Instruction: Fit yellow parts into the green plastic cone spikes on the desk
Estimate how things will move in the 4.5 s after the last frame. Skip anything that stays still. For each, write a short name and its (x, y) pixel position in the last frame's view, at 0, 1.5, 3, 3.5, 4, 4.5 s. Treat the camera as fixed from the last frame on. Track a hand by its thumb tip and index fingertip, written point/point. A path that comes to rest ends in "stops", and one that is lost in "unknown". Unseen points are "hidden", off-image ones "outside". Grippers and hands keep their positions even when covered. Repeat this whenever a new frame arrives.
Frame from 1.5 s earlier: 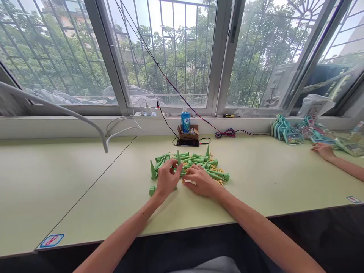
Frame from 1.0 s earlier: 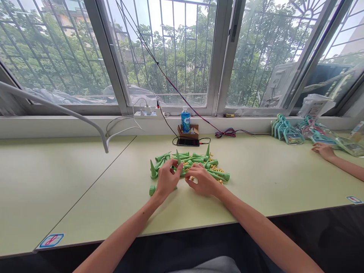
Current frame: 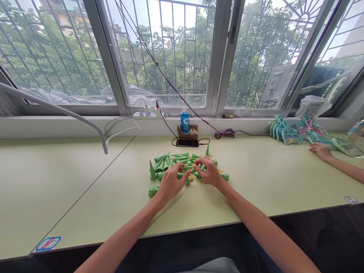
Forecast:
green plastic cone spike: (183, 176) (182, 177) (178, 166) stops
small yellow plastic part: (193, 165) (190, 170) (192, 168) (190, 170) (187, 170) (187, 170)
left hand: (189, 172)/(186, 169) (191, 171)/(188, 173) (183, 165)/(181, 169) stops
right hand: (194, 165)/(195, 167) (191, 168)/(195, 176) (193, 168)/(193, 170) (191, 169)/(191, 172) (189, 171)/(189, 172) (189, 171)/(188, 171)

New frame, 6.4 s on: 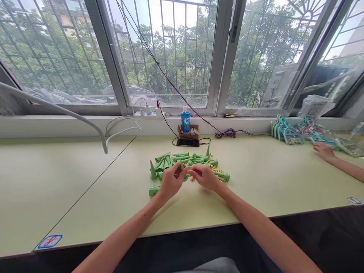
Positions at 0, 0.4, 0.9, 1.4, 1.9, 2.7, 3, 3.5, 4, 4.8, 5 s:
right hand: (188, 171)/(192, 178) (188, 173)/(188, 171) (190, 169)/(194, 178) (188, 171)/(194, 180) (188, 174)/(191, 176) (188, 173)/(194, 180) stops

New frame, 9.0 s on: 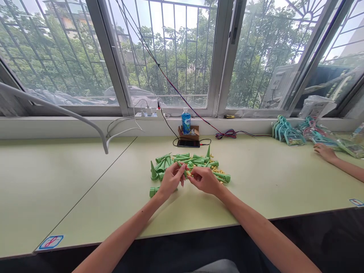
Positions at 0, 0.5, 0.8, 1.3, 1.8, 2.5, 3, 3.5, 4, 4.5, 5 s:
green plastic cone spike: (184, 171) (184, 171) (183, 173) (183, 173) (182, 170) (182, 169) (181, 168) (181, 168) (183, 173) (186, 180) (186, 183)
left hand: (187, 165)/(187, 168) (187, 166)/(188, 169) (188, 167)/(188, 171) (187, 167)/(188, 170) (190, 169)/(187, 171) (189, 169)/(186, 170) (189, 169)/(186, 170) (186, 167)/(184, 170) (188, 169)/(184, 176) (188, 169)/(182, 180) (190, 170)/(187, 181)

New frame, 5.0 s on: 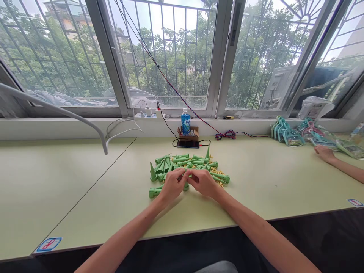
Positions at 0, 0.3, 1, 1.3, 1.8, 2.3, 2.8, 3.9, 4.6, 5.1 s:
green plastic cone spike: (186, 184) (186, 184) (188, 183) (189, 182) (190, 180) (193, 177) stops
left hand: (190, 171)/(187, 182) (189, 171)/(190, 180) (187, 169)/(189, 174) (188, 170)/(189, 175) (189, 171)/(189, 175) (194, 178)/(195, 176) (197, 183)/(193, 179) (194, 179)/(193, 179) (192, 177)/(189, 184) (191, 177)/(189, 183)
right hand: (188, 177)/(189, 181) (188, 177)/(188, 181) (190, 175)/(197, 181) (191, 173)/(198, 180) (192, 172)/(198, 179) (193, 169)/(198, 177) (192, 170)/(197, 175) (194, 168)/(200, 173) (194, 167)/(201, 174) (193, 170)/(198, 176)

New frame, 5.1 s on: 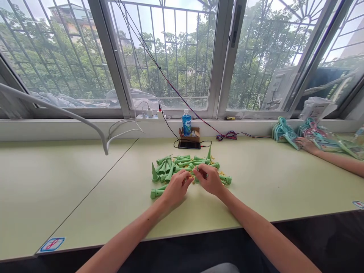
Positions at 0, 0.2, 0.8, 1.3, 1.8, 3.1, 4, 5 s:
green plastic cone spike: (197, 178) (198, 178) (218, 154) (219, 154) (216, 156) stops
left hand: (192, 177)/(191, 183) (193, 176)/(193, 178) (200, 187)/(200, 187) (199, 187)/(199, 190) (200, 189)/(198, 192) (202, 194)/(199, 197) (202, 196)/(194, 204) (201, 196)/(191, 202)
right hand: (195, 171)/(199, 177) (196, 169)/(203, 178) (220, 144)/(225, 154) (217, 146)/(221, 153) (214, 148)/(219, 156) (221, 143)/(221, 145) (190, 182)/(190, 178) (191, 179)/(193, 181)

